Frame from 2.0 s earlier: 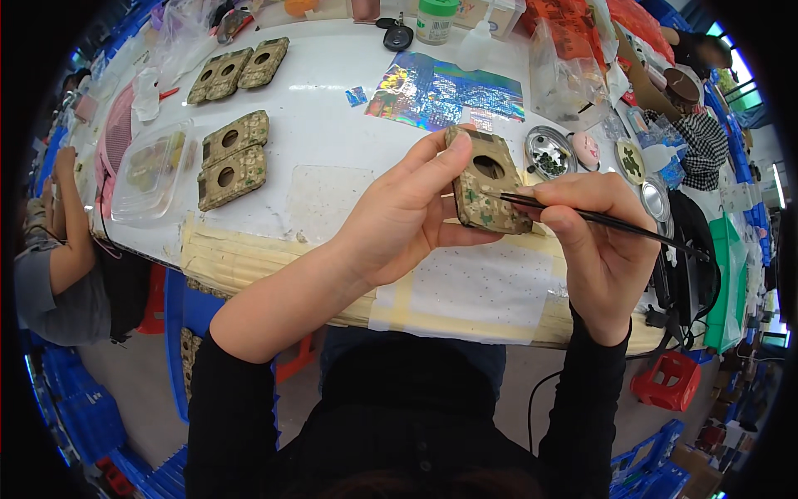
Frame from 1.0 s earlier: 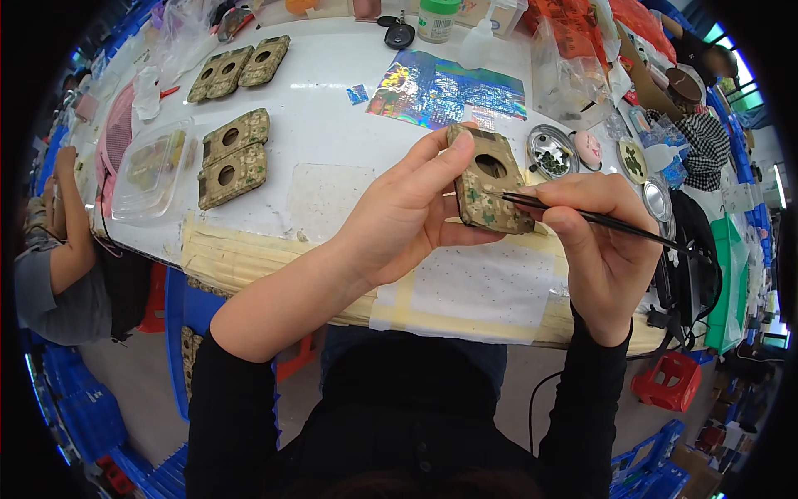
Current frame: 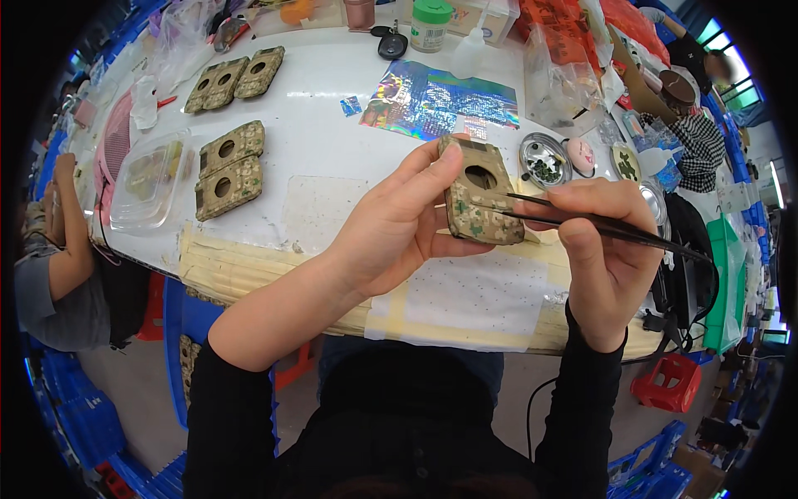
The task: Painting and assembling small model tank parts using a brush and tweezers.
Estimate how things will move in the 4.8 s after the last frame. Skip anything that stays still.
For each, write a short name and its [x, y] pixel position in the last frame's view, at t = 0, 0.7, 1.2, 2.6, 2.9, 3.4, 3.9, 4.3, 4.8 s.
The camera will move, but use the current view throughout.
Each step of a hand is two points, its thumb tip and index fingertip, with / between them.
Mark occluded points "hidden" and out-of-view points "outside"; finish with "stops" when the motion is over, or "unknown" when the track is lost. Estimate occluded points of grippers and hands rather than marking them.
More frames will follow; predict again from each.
camouflage model tank hull: [481, 191] [471, 181] [475, 183] [482, 190] [481, 190] [467, 173] stops
black tweezers: [603, 225] [576, 247] [608, 263] [595, 237] [605, 237] [588, 254] [615, 284] [572, 328] [563, 311]
thin glue applicator needle: hidden [539, 215] [557, 209] [532, 199] [547, 199] [551, 210] [541, 217] stops
left hand: [444, 143]/[479, 146] [429, 138]/[472, 146] [433, 138]/[473, 146] [439, 143]/[480, 146] [440, 143]/[480, 150] [422, 133]/[469, 144] stops
right hand: [556, 223]/[562, 193] [547, 225]/[559, 209] [576, 218]/[589, 208] [552, 200]/[554, 189] [573, 197]/[569, 190] [565, 213]/[576, 208] [596, 276]/[606, 217] [533, 331]/[538, 308] [528, 309]/[526, 304]

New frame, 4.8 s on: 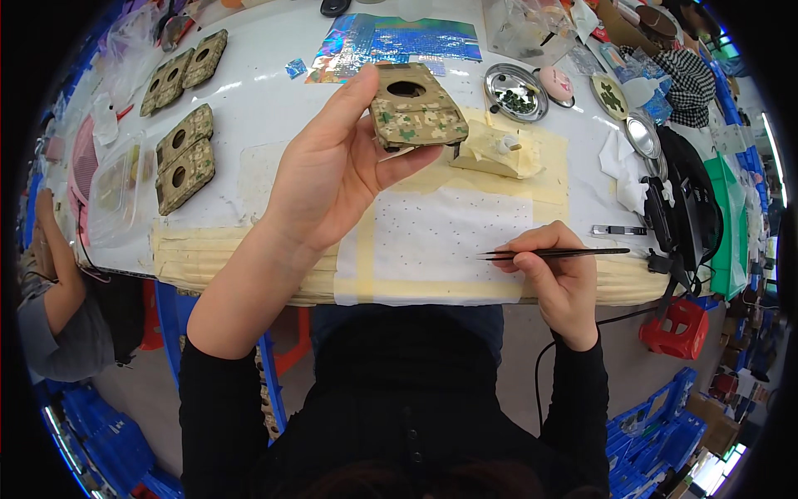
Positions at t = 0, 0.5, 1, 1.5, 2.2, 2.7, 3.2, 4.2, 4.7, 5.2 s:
camouflage model tank hull: [415, 106] [416, 106] [417, 106] [419, 107] [421, 109] [427, 124] [432, 124] hidden hidden [433, 122]
black tweezers: [556, 253] [545, 252] [545, 253] [545, 253] [633, 204] [593, 121] [585, 123] [581, 128] stops
right hand: [515, 254]/[513, 249] [506, 254]/[504, 252] [505, 255]/[505, 254] [508, 253]/[509, 253] [605, 196]/[594, 190] [514, 126]/[509, 114] [504, 130]/[500, 118] unknown

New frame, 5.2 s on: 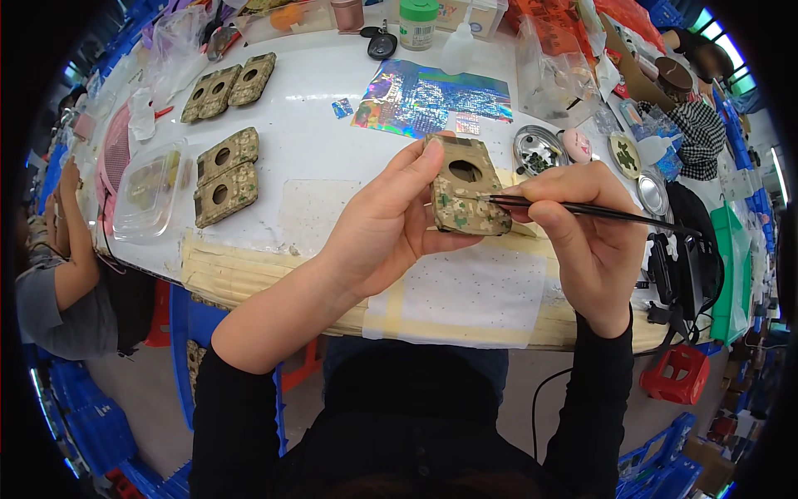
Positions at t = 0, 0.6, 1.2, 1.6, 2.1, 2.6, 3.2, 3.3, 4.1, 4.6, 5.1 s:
right hand: [524, 209]/[528, 198] [524, 210]/[526, 194] [524, 213]/[527, 196] [520, 216]/[524, 199] [525, 214]/[528, 197] [522, 219]/[527, 199] [525, 219]/[528, 200] [526, 219]/[529, 199] [543, 194]/[538, 198] [543, 211]/[540, 199] [520, 224]/[522, 208]

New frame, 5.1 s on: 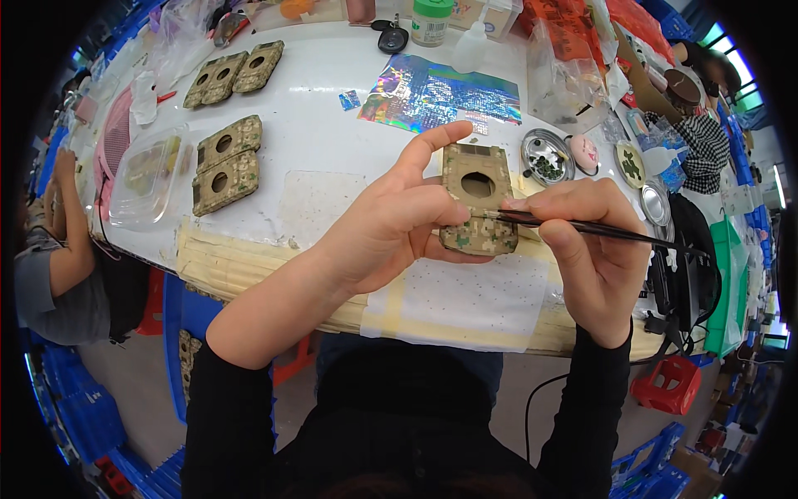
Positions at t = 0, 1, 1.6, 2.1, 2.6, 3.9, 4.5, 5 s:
black tweezers: [597, 228] [576, 240] [575, 253] [575, 258] [578, 243] [567, 261] [583, 239] [591, 242]
left hand: [461, 208]/[470, 132] [463, 222]/[466, 134] [451, 227]/[461, 132] [447, 227]/[462, 131] [449, 227]/[462, 127] [449, 223]/[460, 129] [454, 231]/[457, 110] [459, 227]/[458, 122]
right hand: [530, 228]/[533, 212] [513, 241]/[524, 220] [498, 247]/[513, 227] [493, 250]/[514, 228] [508, 238]/[516, 219] [491, 248]/[512, 226] [519, 230]/[528, 219] [533, 238]/[537, 218]

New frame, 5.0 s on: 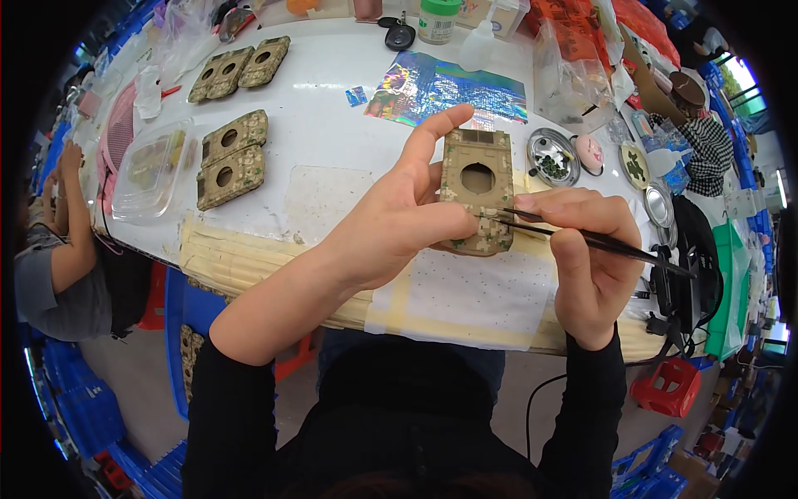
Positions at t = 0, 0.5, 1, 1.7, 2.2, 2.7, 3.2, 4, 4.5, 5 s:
left hand: [467, 224]/[466, 119] [465, 228]/[467, 132] [463, 224]/[467, 127] [473, 230]/[466, 100] unknown
right hand: [540, 236]/[545, 216] [528, 245]/[536, 222] [532, 245]/[537, 225] [537, 233]/[538, 222] [533, 235]/[535, 225] stops

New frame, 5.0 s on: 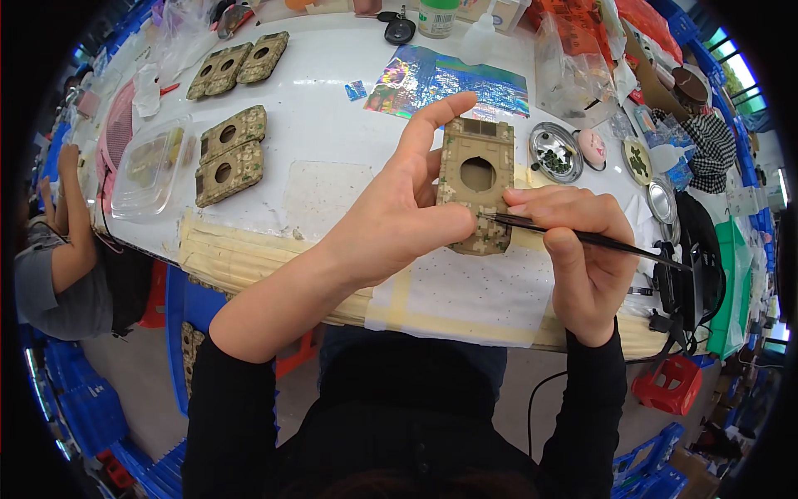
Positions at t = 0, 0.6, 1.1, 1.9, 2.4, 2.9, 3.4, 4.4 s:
black tweezers: [590, 237] [600, 231] [612, 243] [627, 261] [583, 240] [631, 265] [630, 245] [637, 268]
thin glue applicator needle: hidden hidden hidden [552, 210] [550, 207] [586, 204] [575, 205] [590, 214]
left hand: [465, 224]/[466, 104] [468, 163]/[466, 112] [469, 164]/[467, 112] [446, 145]/[447, 98] [448, 145]/[445, 100] [452, 126]/[449, 109] [459, 135]/[463, 119] [477, 152]/[456, 122]

